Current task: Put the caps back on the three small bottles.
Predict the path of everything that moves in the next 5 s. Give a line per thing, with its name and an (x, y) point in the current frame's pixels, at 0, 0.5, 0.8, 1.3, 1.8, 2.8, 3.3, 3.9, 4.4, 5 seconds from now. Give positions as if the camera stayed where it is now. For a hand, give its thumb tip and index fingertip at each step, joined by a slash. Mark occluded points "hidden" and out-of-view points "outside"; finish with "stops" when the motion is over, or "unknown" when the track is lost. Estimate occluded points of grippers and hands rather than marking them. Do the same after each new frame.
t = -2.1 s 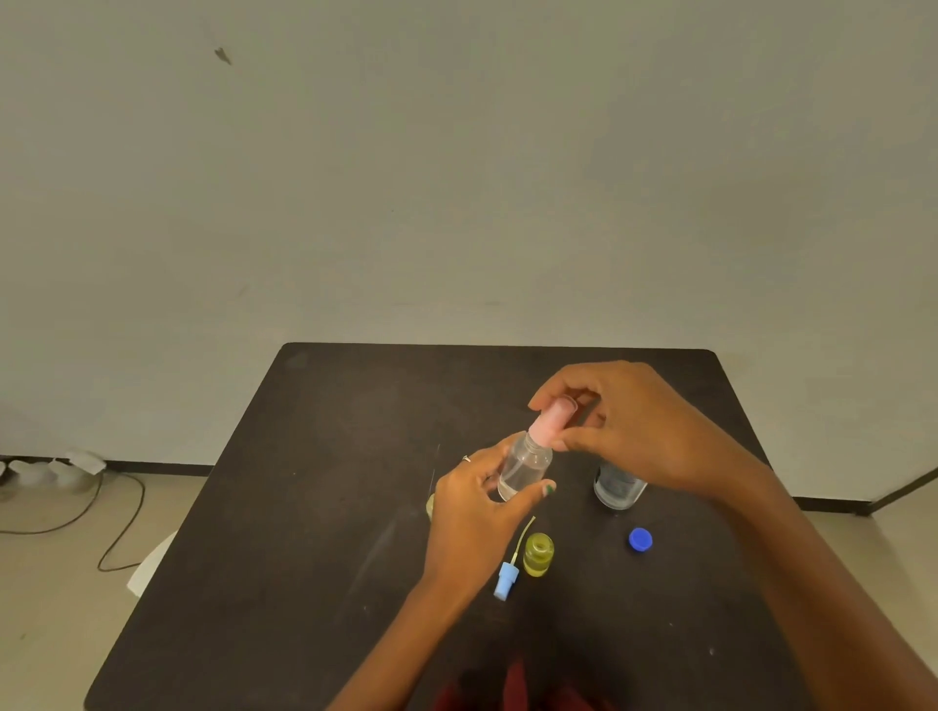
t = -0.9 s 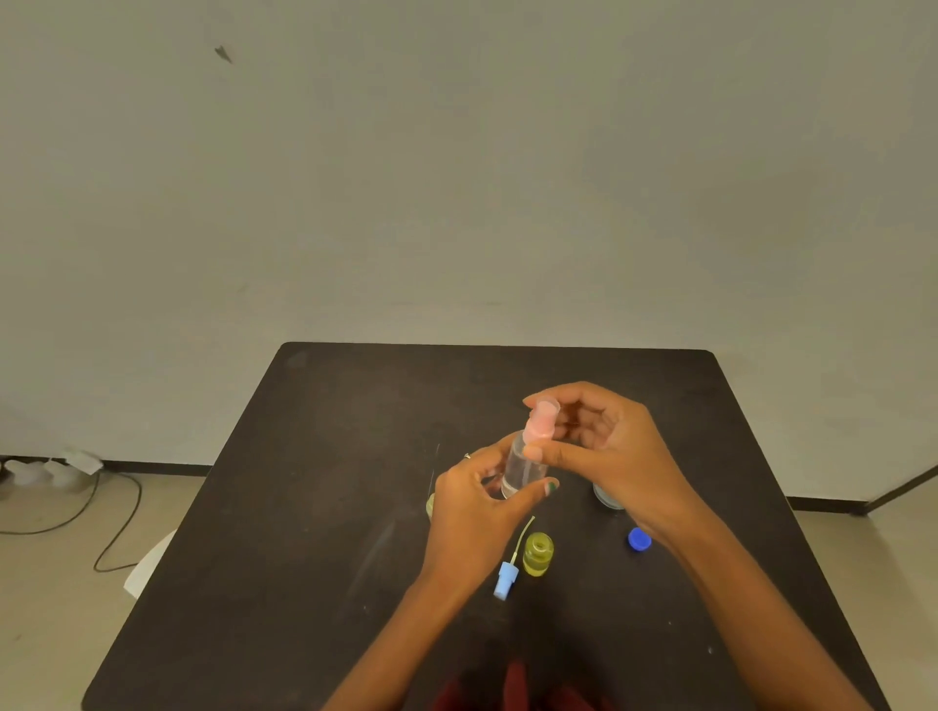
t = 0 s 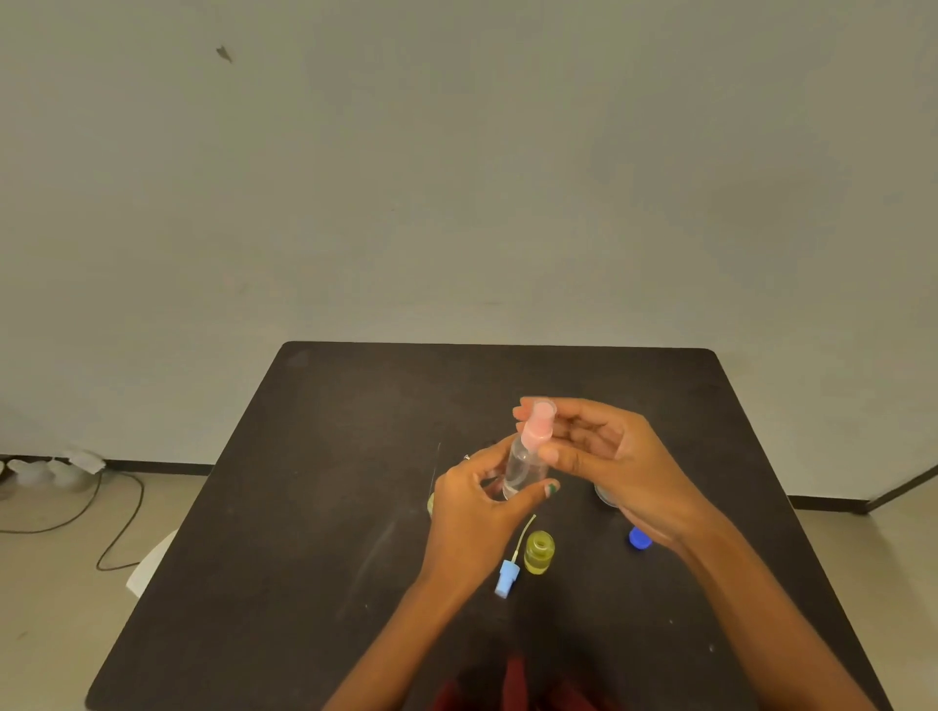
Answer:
small clear bottle: (523, 466) (526, 471) (527, 468) (528, 472) (527, 470) (545, 481) (572, 507) stops
light pink spray cap: (539, 422) (544, 426) (541, 423) (542, 426) (540, 426) (561, 437) (579, 481) stops
small bright yellow bottle: (539, 553) (539, 553) (539, 553) (539, 553) (539, 553) (539, 553) (539, 553) (539, 553) (538, 547) (461, 523)
left hand: (549, 483)/(534, 434) (552, 484)/(535, 433) (551, 482)/(534, 436) (553, 488)/(537, 436) (550, 487)/(537, 442) (568, 512)/(527, 438) (539, 544)/(512, 477) (547, 565)/(535, 507) (549, 563)/(541, 523) (475, 538)/(465, 502)
right hand: (539, 454)/(524, 398) (532, 458)/(533, 407) (538, 453)/(530, 412) (531, 457)/(529, 403) (531, 450)/(523, 415) (545, 456)/(552, 432) (574, 491)/(580, 486) (569, 483)/(581, 459) (589, 466)/(590, 443) (522, 558)/(504, 552)

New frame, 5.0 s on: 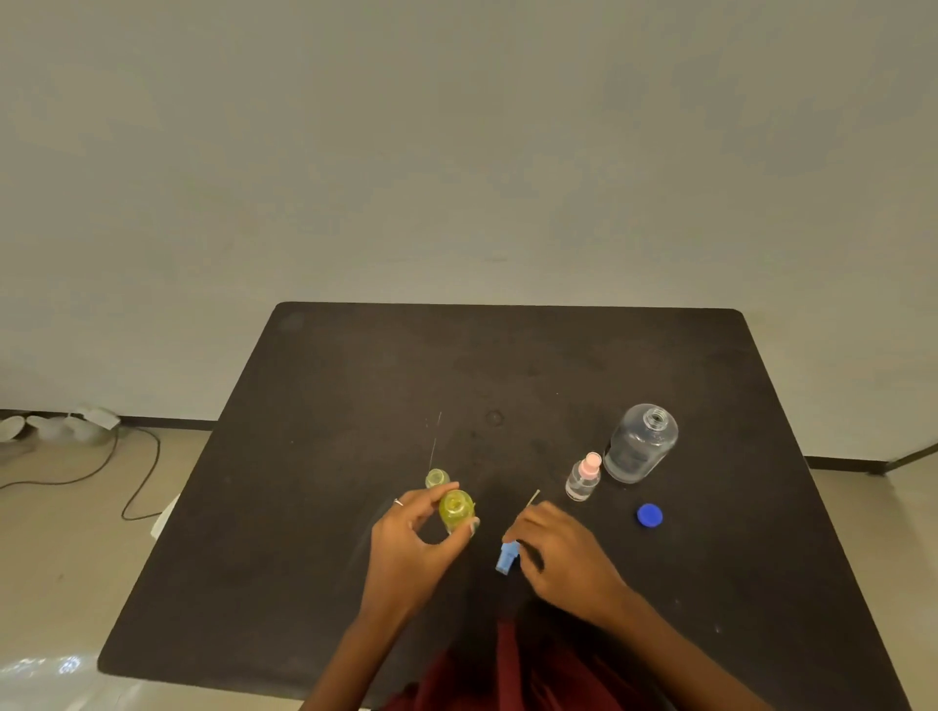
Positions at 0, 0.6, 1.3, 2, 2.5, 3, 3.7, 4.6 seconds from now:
small bright yellow bottle: (457, 512) (456, 495) (467, 473) (478, 466) (480, 467) stops
light blue spray cap with tube: (509, 556) (510, 494) (512, 388) (492, 419) (493, 431) (493, 425) (499, 424) (497, 418)
left hand: (472, 526)/(463, 489) (471, 507)/(460, 469) (482, 480)/(470, 445) (500, 469)/(497, 439) (504, 464)/(509, 436) (504, 459)/(504, 429) (508, 461)/(518, 436) (510, 454)/(515, 424)
right hand: (523, 543)/(505, 535) (511, 586)/(497, 568) (500, 405)/(509, 367) (482, 437)/(480, 388) (485, 452)/(481, 386) (488, 448)/(479, 412) (480, 449)/(494, 416) (490, 444)/(487, 406)

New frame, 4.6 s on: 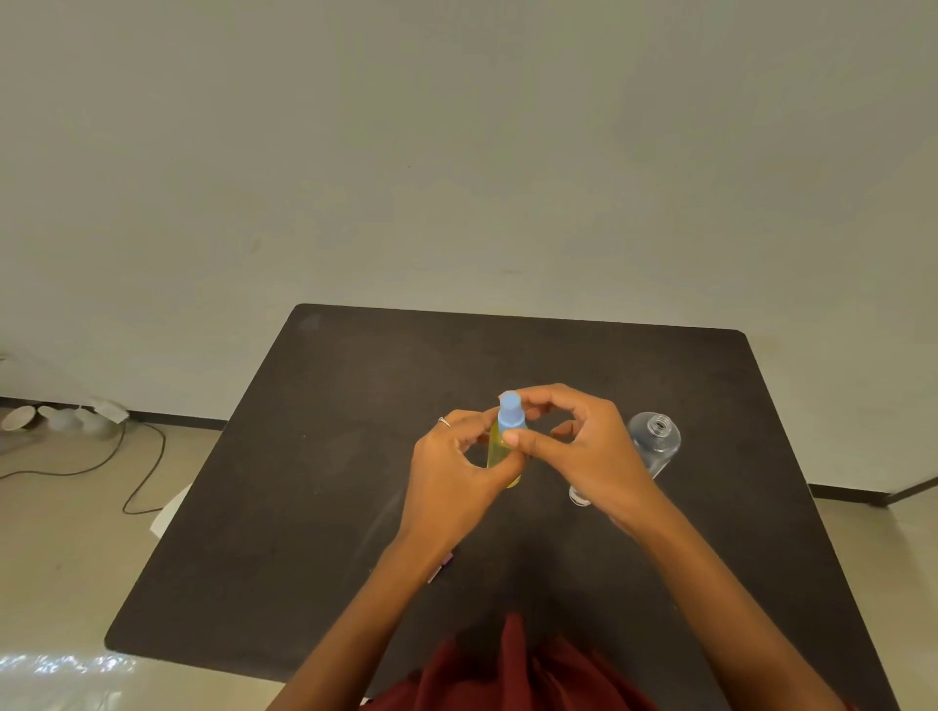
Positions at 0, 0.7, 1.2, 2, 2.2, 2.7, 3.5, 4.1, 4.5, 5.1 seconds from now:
small bright yellow bottle: (501, 453) (505, 446) (507, 456) (509, 455) (510, 458) (512, 461) (505, 461) (507, 464) (513, 457) (521, 459)
light blue spray cap with tube: (510, 410) (512, 405) (511, 406) (514, 405) (515, 408) (517, 412) (509, 412) (511, 413) (514, 406) (529, 429)
left hand: (523, 443)/(528, 414) (521, 439)/(521, 409) (522, 443)/(523, 411) (524, 441)/(526, 411) (525, 444)/(526, 412) (525, 449)/(526, 417) (521, 451)/(522, 421) (523, 455)/(527, 426) (525, 447)/(530, 416) (533, 472)/(530, 415)
right hand: (504, 431)/(503, 396) (515, 417)/(499, 382) (498, 431)/(503, 392) (503, 427)/(505, 399) (498, 431)/(509, 402) (499, 435)/(508, 409) (505, 431)/(492, 403) (502, 435)/(492, 404) (504, 420)/(501, 403) (523, 442)/(515, 426)

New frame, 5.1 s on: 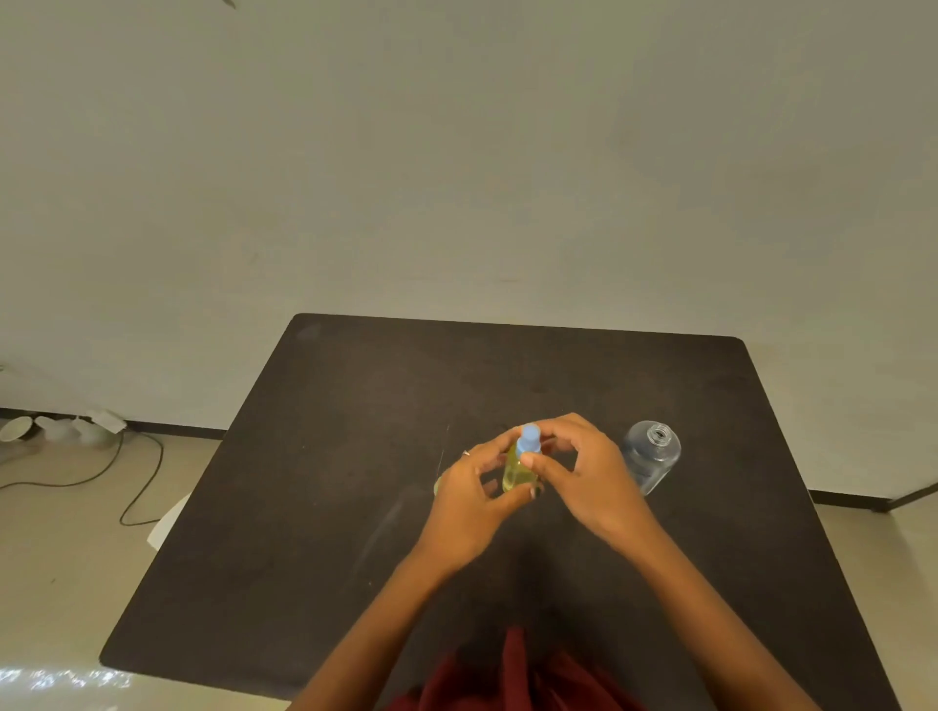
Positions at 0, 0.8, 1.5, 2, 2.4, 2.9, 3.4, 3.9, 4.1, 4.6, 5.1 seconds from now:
small bright yellow bottle: (520, 471) (537, 519) stops
light blue spray cap with tube: (528, 440) (544, 502) stops
slim pale yellow bottle: (438, 485) (438, 485) (438, 485) (438, 485) (438, 485) (443, 492) (445, 476) (455, 459) (463, 455) (473, 441) (481, 443)
purple spray cap with tube: (434, 576) (434, 576) (434, 576) (434, 576) (429, 576) (442, 546) (468, 400) (476, 367) (474, 371) (488, 380) (491, 391)
left hand: (532, 484)/(529, 426) (545, 550)/(538, 494) (429, 523)/(443, 513) (422, 520)/(415, 487) (442, 515)/(433, 478) (454, 512)/(448, 475) (465, 488)/(456, 462) (482, 466)/(471, 437) (491, 463)/(484, 432) (507, 449)/(494, 417) (512, 446)/(498, 417)
right hand: (522, 454)/(514, 437) (544, 507)/(538, 489) (491, 491)/(480, 487) (436, 577)/(421, 565) (460, 607)/(459, 601) (457, 542)/(440, 541) (477, 420)/(475, 388) (485, 386)/(492, 343) (486, 389)/(490, 349) (492, 394)/(499, 361) (494, 405)/(492, 374)

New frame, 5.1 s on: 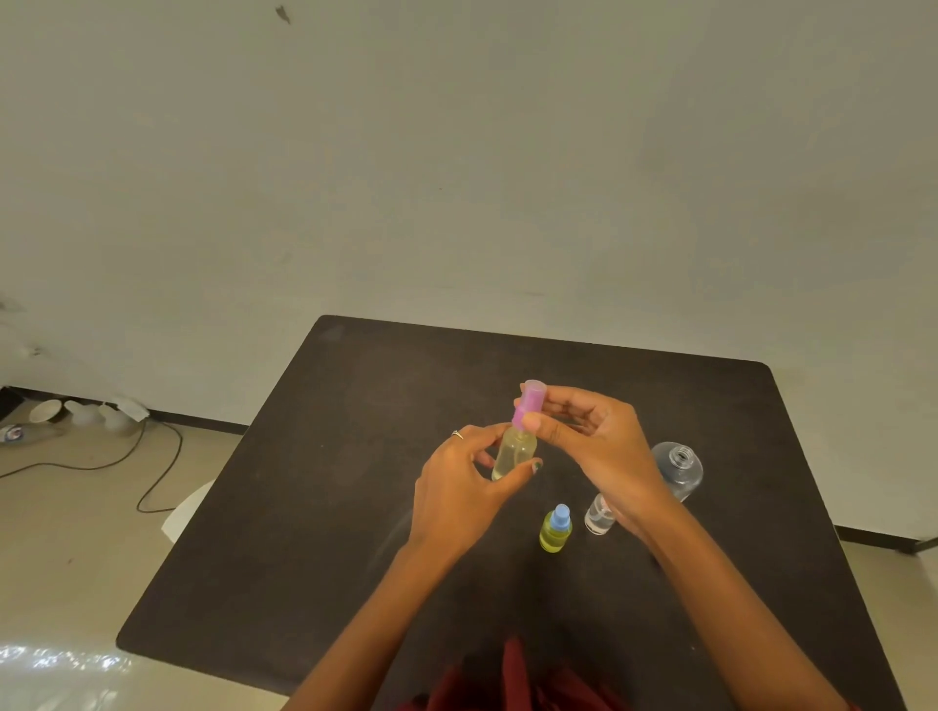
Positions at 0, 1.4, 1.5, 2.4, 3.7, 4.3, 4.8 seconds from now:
left hand: (536, 459)/(522, 429) (531, 454)/(526, 424) (535, 459)/(530, 431) (536, 460)/(532, 425) (541, 453)/(541, 424) (546, 457)/(547, 432) (544, 461)/(543, 432)
right hand: (522, 417)/(521, 386) (516, 428)/(516, 407) (511, 432)/(528, 419) (518, 437)/(530, 411) (527, 433)/(526, 381) (528, 440)/(533, 388) (532, 434)/(526, 398)

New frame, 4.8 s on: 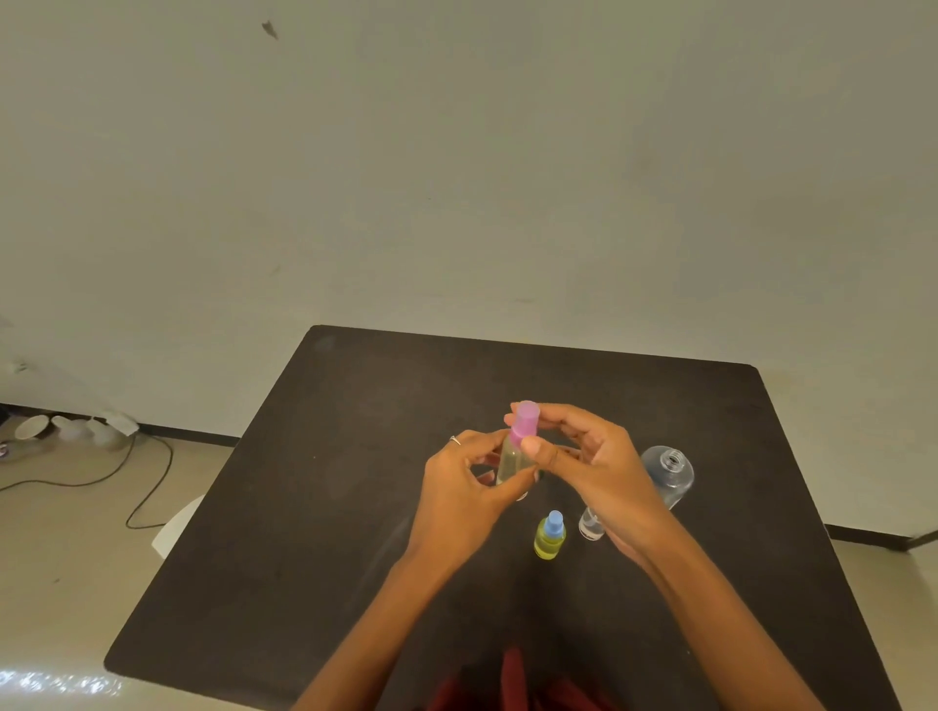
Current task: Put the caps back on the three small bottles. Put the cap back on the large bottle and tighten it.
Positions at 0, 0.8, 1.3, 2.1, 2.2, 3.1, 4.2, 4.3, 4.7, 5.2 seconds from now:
slim pale yellow bottle: (513, 465) (518, 468) (519, 468) (493, 499) (487, 506) (488, 518) stops
purple spray cap with tube: (525, 421) (531, 424) (530, 424) (491, 479) (487, 487) (484, 499) stops
dark blue screw cap: hidden hidden hidden hidden hidden (666, 555) (702, 422) (695, 420) (682, 428) (684, 445)
left hand: (534, 468)/(533, 439) (540, 469)/(536, 441) (540, 471)/(541, 454) (506, 509)/(508, 482) (501, 515)/(499, 486) (486, 558)/(468, 485) (681, 482)/(650, 435) (680, 480)/(653, 441) stops
right hand: (521, 441)/(516, 406) (517, 445)/(521, 400) (519, 447)/(516, 407) (546, 473)/(548, 432) (565, 476)/(563, 445) (658, 562)/(669, 540) (687, 441)/(690, 417) (678, 437)/(687, 416) (668, 447)/(668, 424) (677, 469)/(666, 438)

